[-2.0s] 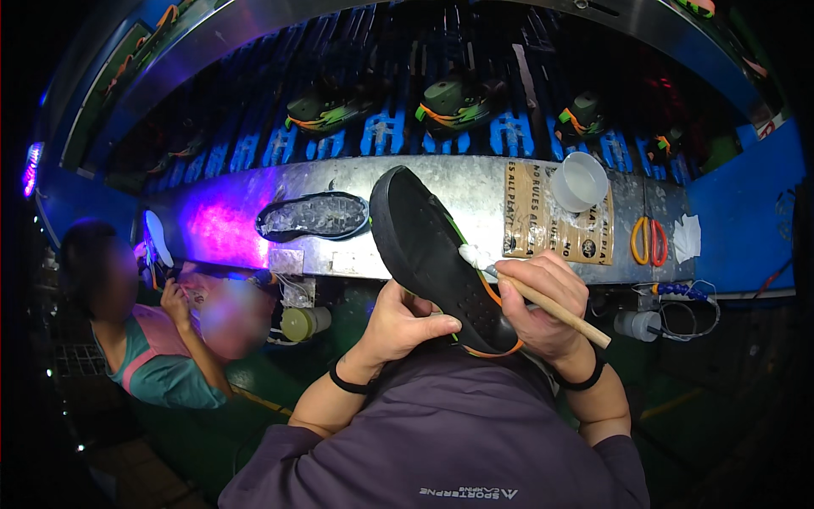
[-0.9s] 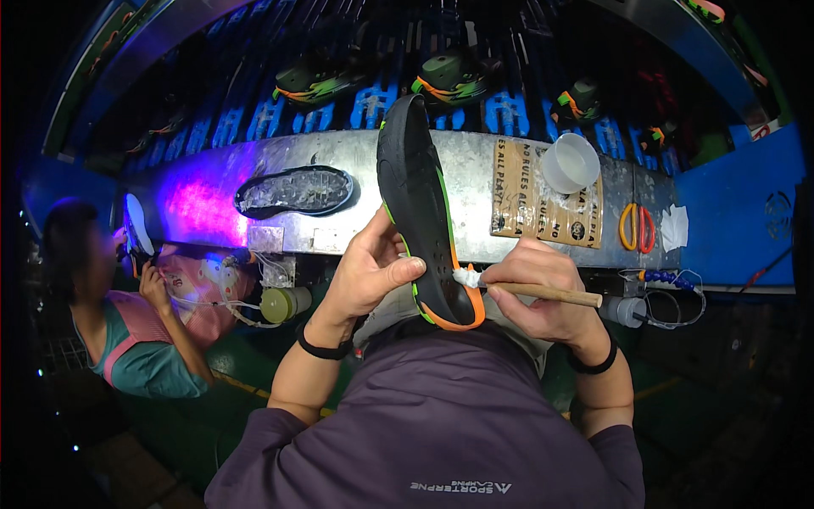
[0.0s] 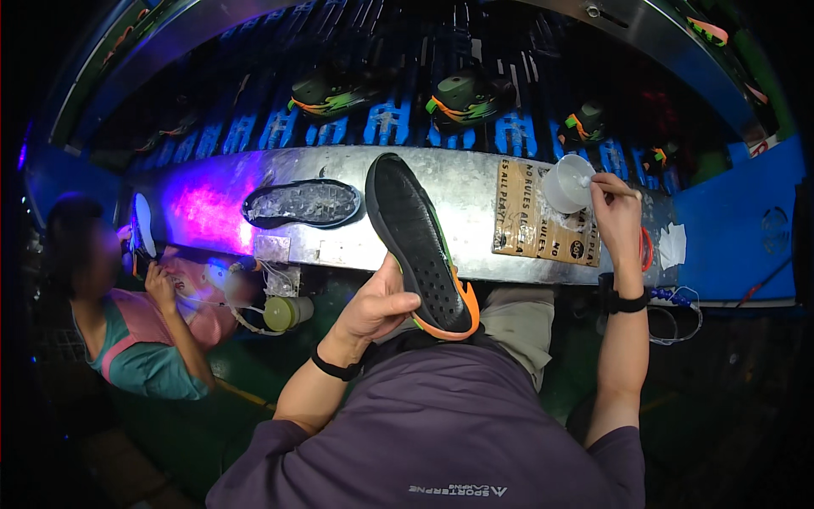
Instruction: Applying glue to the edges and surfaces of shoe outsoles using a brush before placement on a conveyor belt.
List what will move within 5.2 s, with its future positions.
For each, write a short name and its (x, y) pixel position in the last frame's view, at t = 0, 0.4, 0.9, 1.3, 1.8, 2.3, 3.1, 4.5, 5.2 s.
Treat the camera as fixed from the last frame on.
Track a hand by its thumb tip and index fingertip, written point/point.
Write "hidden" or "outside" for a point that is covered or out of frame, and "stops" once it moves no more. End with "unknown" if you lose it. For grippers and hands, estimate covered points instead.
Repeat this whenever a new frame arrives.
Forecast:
black outsole with orange heel and green trim: (421, 248) (417, 225) (427, 231) (432, 232) (420, 220) (389, 287) (384, 227) (453, 264) (446, 262)
wooden-handled glue brush: (610, 191) (554, 293) (550, 293) (547, 287) (535, 287) (537, 301) (536, 288) (497, 248) (493, 250)
left hand: (420, 299)/(429, 238) (432, 297)/(415, 210) (435, 308)/(428, 215) (436, 310)/(434, 215) (431, 310)/(425, 211) (439, 305)/(436, 243) (432, 309)/(417, 250) (454, 349)/(458, 268) (446, 346)/(451, 266)
right hand: (593, 185)/(595, 182) (521, 299)/(516, 289) (520, 297)/(515, 286) (505, 288)/(501, 281) (504, 291)/(498, 284) (505, 296)/(501, 286) (508, 292)/(501, 283) (477, 224)/(489, 218) (477, 236)/(487, 217)

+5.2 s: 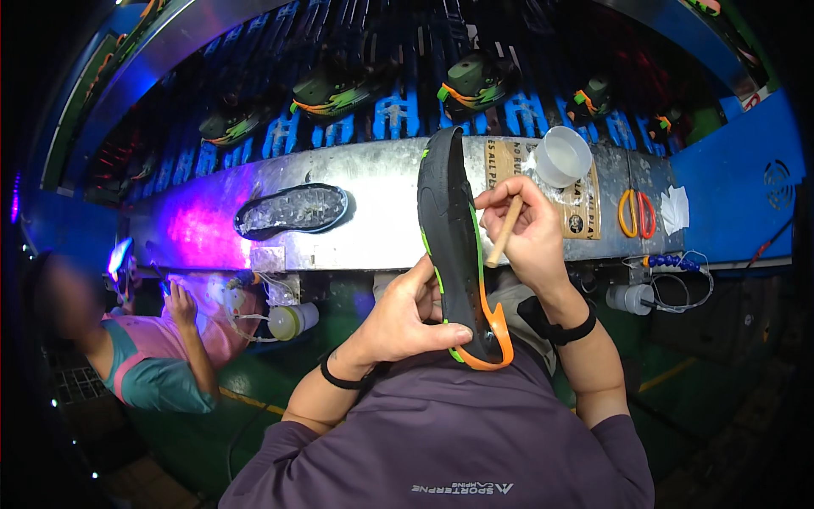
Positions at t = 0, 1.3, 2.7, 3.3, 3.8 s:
black outsole with orange heel and green trim: (457, 248) (247, 126) outside stops
black outsole with orange heel and green trim: hidden hidden (138, 25) (103, 110) (307, 266)
wooden-handled glue brush: (502, 232) (607, 220) (597, 226) (592, 214) (629, 226)
left hand: (466, 333)/(462, 252) (180, 176)/(269, 129) (124, 62)/(109, 68) (93, 166)/(95, 180) (250, 193)/(250, 168)
right hand: (485, 218)/(493, 199) (606, 208)/(614, 197) (591, 213)/(604, 201) (583, 204)/(595, 190) (633, 213)/(632, 191)

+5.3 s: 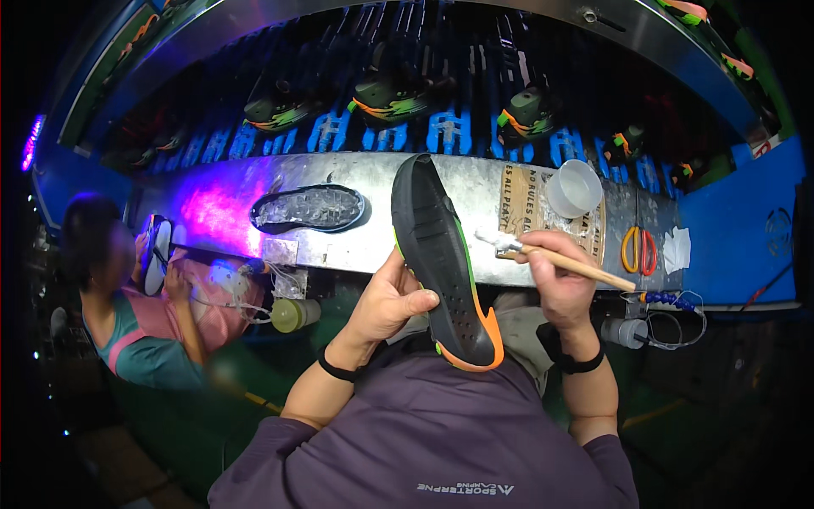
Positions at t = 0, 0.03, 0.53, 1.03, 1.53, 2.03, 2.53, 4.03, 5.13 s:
black outsole with orange heel and green trim: (443, 263) (444, 264) (447, 264) (444, 261) (419, 247) (399, 230) (422, 247) (376, 217) (400, 214)
wooden-handled glue brush: (556, 261) (552, 261) (529, 261) (526, 271) (521, 297) (518, 311) (531, 286) (596, 225) (528, 277)
left hand: (438, 298)/(438, 236) (442, 299)/(439, 235) (453, 308)/(436, 230) (449, 309)/(428, 229) (427, 296)/(406, 223) (411, 284)/(390, 210) (417, 278)/(417, 205) (392, 302)/(365, 202) (408, 316)/(384, 196)
right hand: (533, 251)/(529, 238) (523, 256)/(520, 243) (501, 254)/(498, 241) (499, 259)/(496, 246) (489, 283)/(491, 278) (484, 305)/(487, 302) (494, 287)/(493, 281) (568, 219)/(564, 209) (491, 274)/(486, 265)

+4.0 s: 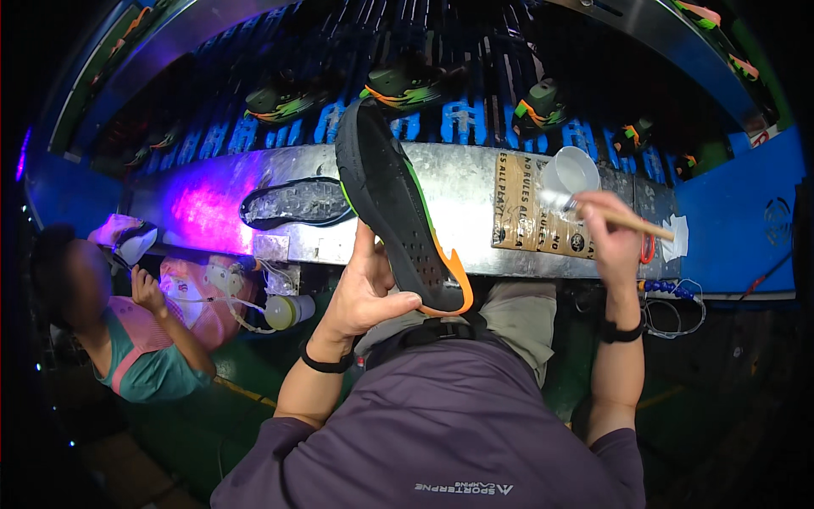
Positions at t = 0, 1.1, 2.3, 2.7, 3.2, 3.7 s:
black outsole with orange heel and green trim: (397, 210) (426, 207) (391, 281) (408, 342) (380, 221) (397, 201)
wooden-handled glue brush: (610, 216) (555, 268) (549, 291) (552, 291) (541, 258) (546, 244)
left hand: (418, 298)/(383, 195) (438, 312)/(407, 188) (442, 296)/(441, 247) (434, 285)/(429, 250) (438, 316)/(419, 235) (429, 293)/(397, 196)
right hand: (584, 210)/(579, 201) (519, 266)/(513, 257) (515, 285)/(511, 281) (524, 285)/(514, 280) (509, 261)/(503, 253) (511, 243)/(502, 236)

